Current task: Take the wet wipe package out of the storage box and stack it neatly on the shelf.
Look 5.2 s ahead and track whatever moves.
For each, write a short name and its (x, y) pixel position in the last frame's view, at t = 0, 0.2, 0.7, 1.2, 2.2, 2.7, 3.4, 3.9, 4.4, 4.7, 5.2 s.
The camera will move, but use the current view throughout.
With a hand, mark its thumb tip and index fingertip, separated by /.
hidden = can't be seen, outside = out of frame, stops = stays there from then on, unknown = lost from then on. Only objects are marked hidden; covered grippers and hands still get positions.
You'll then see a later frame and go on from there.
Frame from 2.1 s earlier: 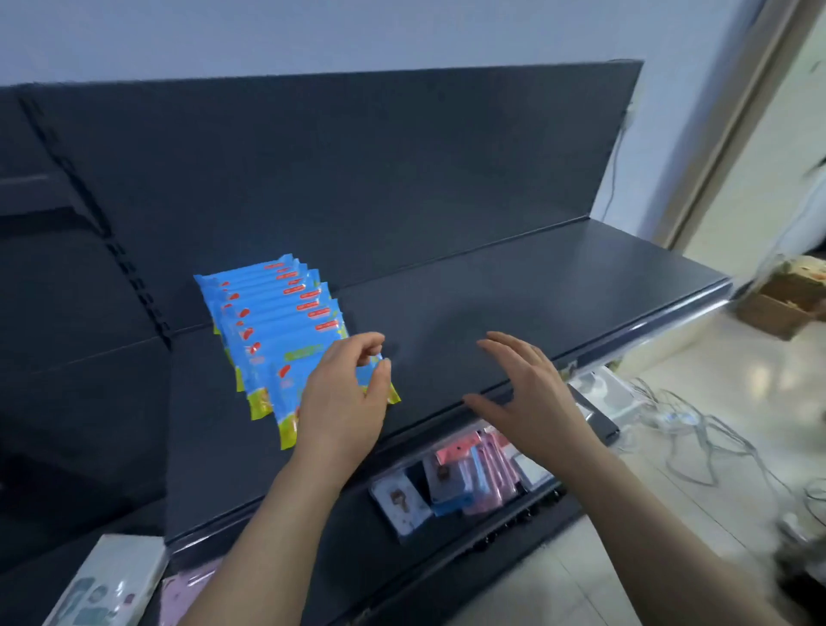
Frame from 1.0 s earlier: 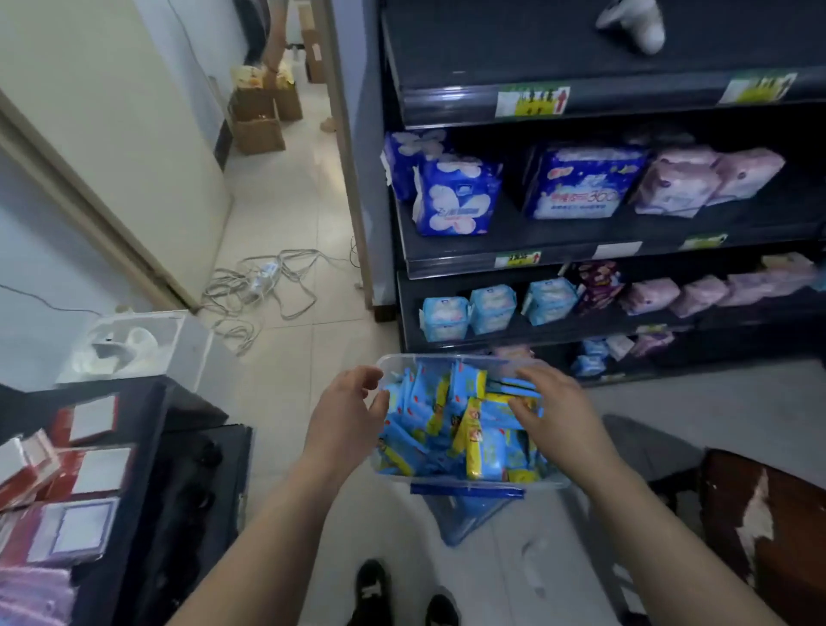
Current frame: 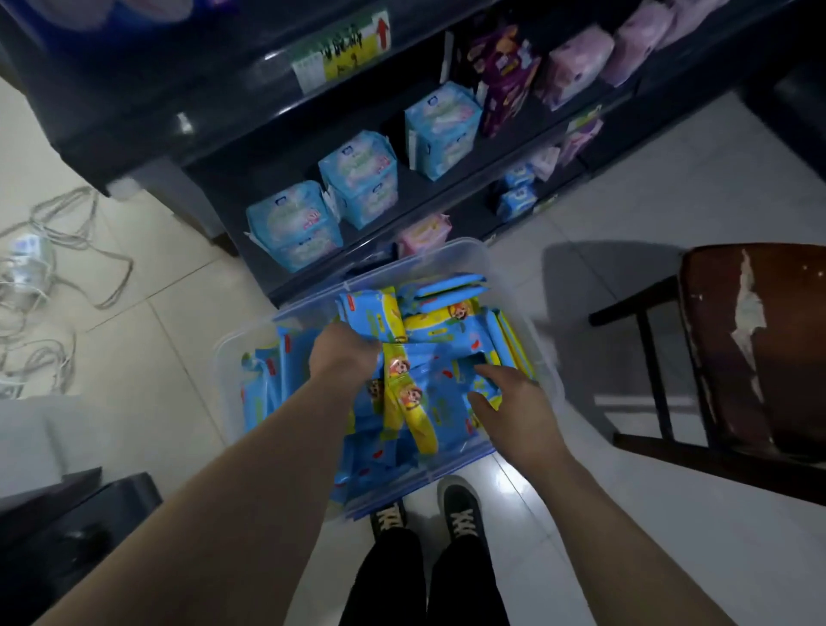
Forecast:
blue and yellow wet wipe pack: (372, 318) (374, 313) (308, 321) (71, 418) hidden hidden hidden hidden hidden hidden hidden
blue and yellow wet wipe pack: (438, 410) (438, 410) (417, 403) (306, 372) hidden hidden hidden hidden hidden hidden hidden
left hand: (369, 343)/(361, 357) (378, 333)/(367, 341) (296, 338)/(278, 349) (28, 490)/outside unknown
right hand: (470, 389)/(475, 361) (460, 392)/(464, 365) (424, 413)/(443, 401) (314, 390)/(347, 376) unknown

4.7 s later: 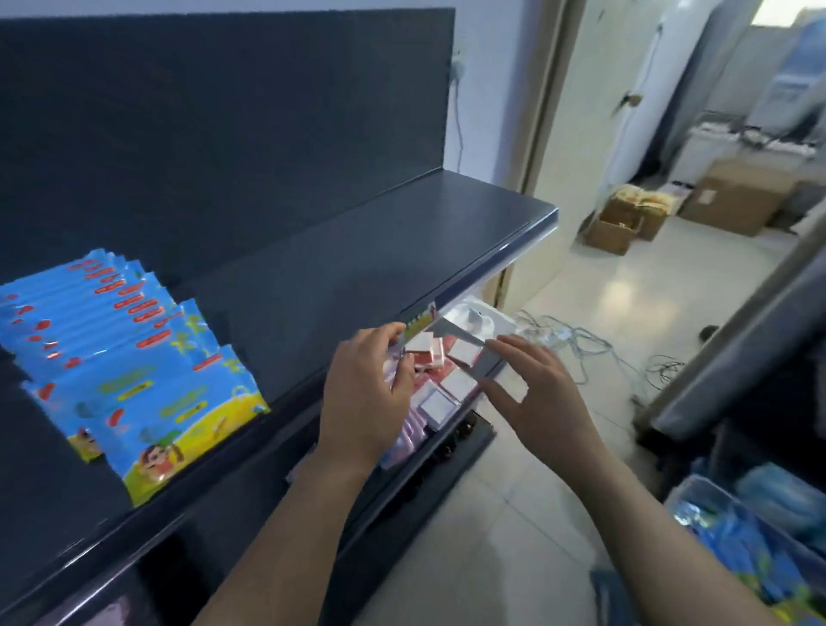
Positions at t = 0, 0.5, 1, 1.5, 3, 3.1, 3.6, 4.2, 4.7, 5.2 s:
blue and yellow wet wipe pack: hidden hidden hidden (801, 538) (794, 467) (788, 445) (655, 327) (324, 226) (247, 229) (232, 213)
blue and yellow wet wipe pack: hidden hidden (773, 591) (773, 591) outside outside (723, 336) (414, 215) (313, 205) (287, 195)
left hand: (408, 355)/(402, 327) (704, 429)/(702, 404) outside (783, 536)/(767, 531) (780, 470)/(774, 461) (770, 447)/(773, 439) (622, 325)/(613, 323) (293, 250)/(282, 234) (216, 242)/(210, 231) (196, 232)/(163, 221)
right hand: (479, 378)/(483, 339) (813, 495)/(819, 463) outside outside outside outside (743, 340)/(760, 324) (428, 217)/(435, 200) (328, 207)/(325, 190) (300, 199)/(291, 187)

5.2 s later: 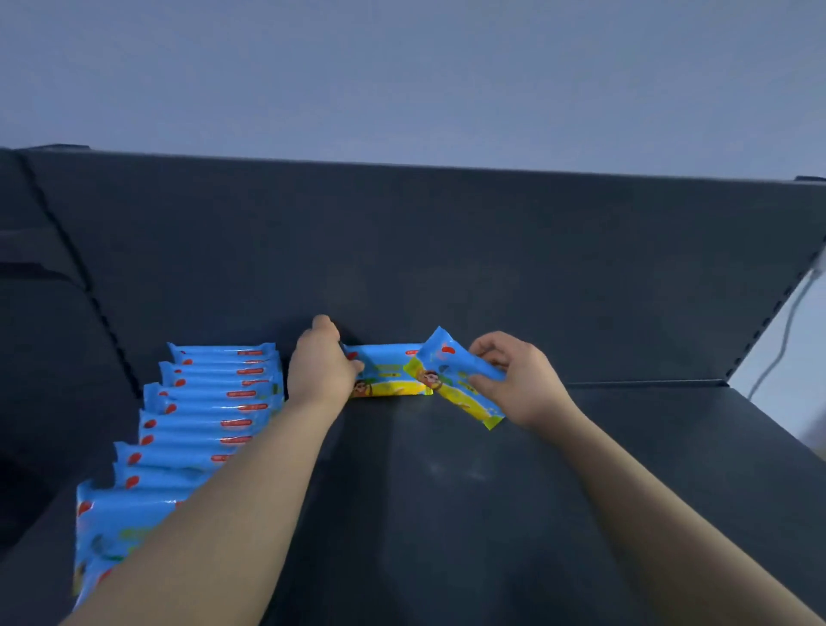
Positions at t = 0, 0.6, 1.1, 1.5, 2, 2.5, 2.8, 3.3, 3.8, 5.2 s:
blue and yellow wet wipe pack: (457, 377) (397, 385) (418, 381) (407, 361) stops
left hand: (358, 360)/(336, 339) (325, 359)/(323, 343) (380, 399)/(371, 385) (555, 548)/(548, 511) unknown
right hand: (475, 380)/(472, 363) (412, 370)/(396, 353) (450, 396)/(449, 361) (619, 594)/(637, 546) unknown

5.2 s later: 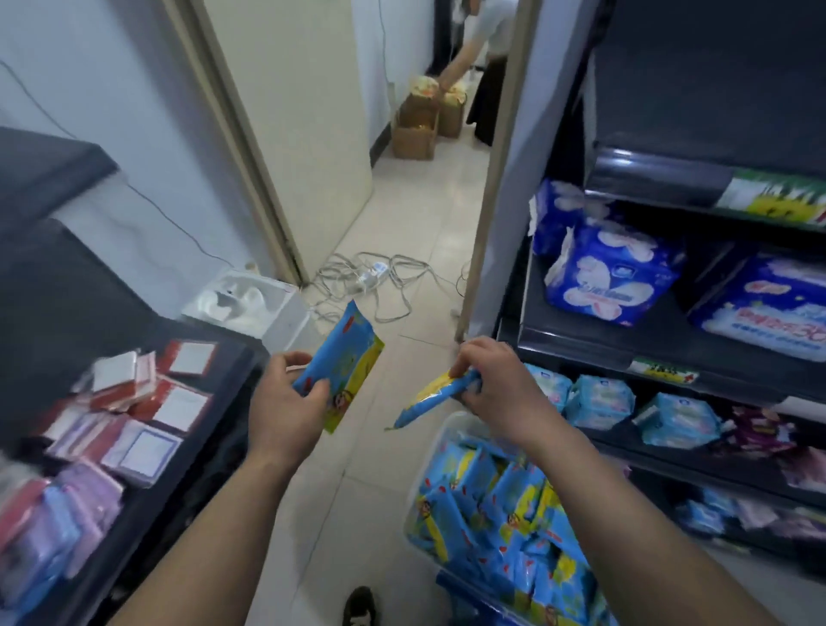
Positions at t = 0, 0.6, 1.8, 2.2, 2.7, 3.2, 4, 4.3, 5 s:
blue and yellow wet wipe pack: (339, 365) outside outside outside outside outside stops
blue and yellow wet wipe pack: (435, 398) outside outside outside outside outside stops
left hand: (326, 375)/(313, 357) outside outside outside outside outside (267, 414)/(272, 379) (418, 465)/(418, 439) (437, 503)/(451, 481)
right hand: (454, 395)/(452, 380) outside outside outside outside outside (356, 442)/(378, 387) (517, 496)/(534, 454) (534, 528)/(535, 502)

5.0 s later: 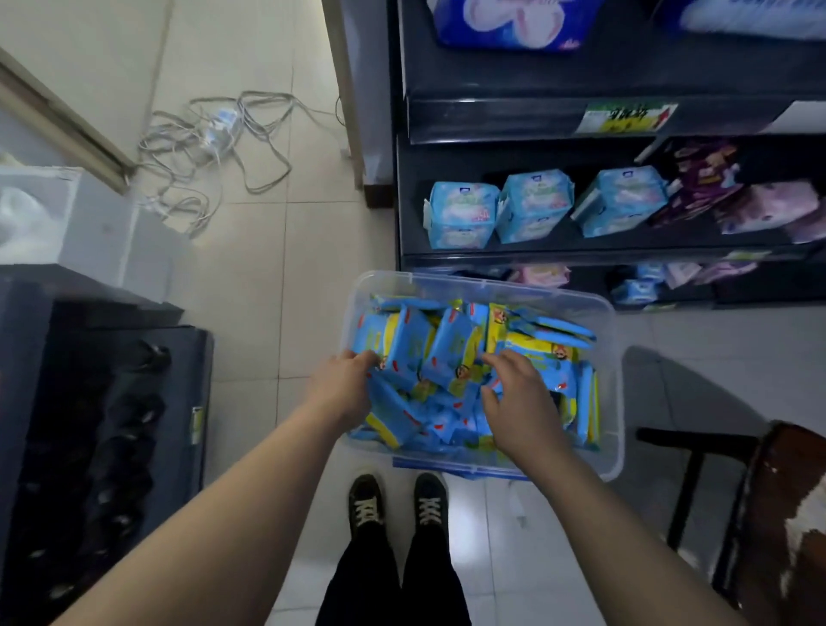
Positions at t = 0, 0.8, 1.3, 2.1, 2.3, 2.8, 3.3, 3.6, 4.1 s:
blue and yellow wet wipe pack: (391, 410) (309, 367) (247, 354) hidden hidden hidden hidden hidden hidden
blue and yellow wet wipe pack: (453, 348) (405, 348) (356, 337) hidden hidden hidden hidden hidden hidden
left hand: (364, 393)/(377, 360) (293, 362)/(283, 356) (218, 347)/(198, 348) unknown
right hand: (486, 382)/(481, 351) (427, 334)/(399, 320) (384, 321)/(375, 304) unknown

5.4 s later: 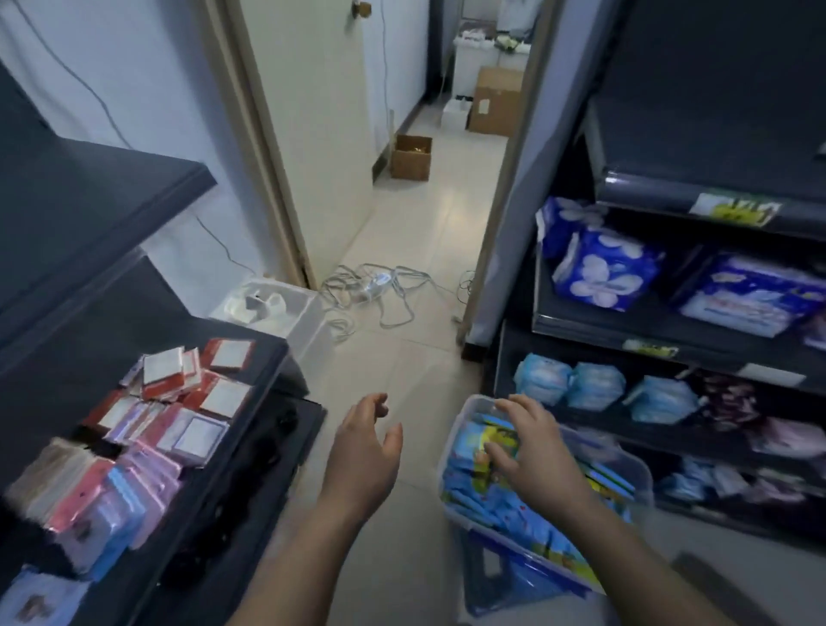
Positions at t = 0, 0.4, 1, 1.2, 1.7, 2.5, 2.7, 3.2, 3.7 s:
blue and yellow wet wipe pack: hidden (475, 444) (475, 444) (481, 445) (482, 442) (417, 383) (331, 369) outside outside
blue and yellow wet wipe pack: hidden (531, 460) (531, 460) (531, 460) (529, 458) (503, 383) (436, 338) outside outside
left hand: (396, 422)/(386, 393) (483, 447)/(469, 433) (481, 449)/(468, 450) (492, 453)/(482, 451) (483, 447)/(482, 437) (422, 392)/(409, 376) (327, 365)/(309, 358) outside outside
right hand: (485, 440)/(492, 401) (584, 479)/(582, 456) (553, 464)/(545, 448) (548, 461)/(542, 448) (528, 463)/(534, 428) (511, 384)/(511, 368) (447, 336)/(447, 317) outside outside

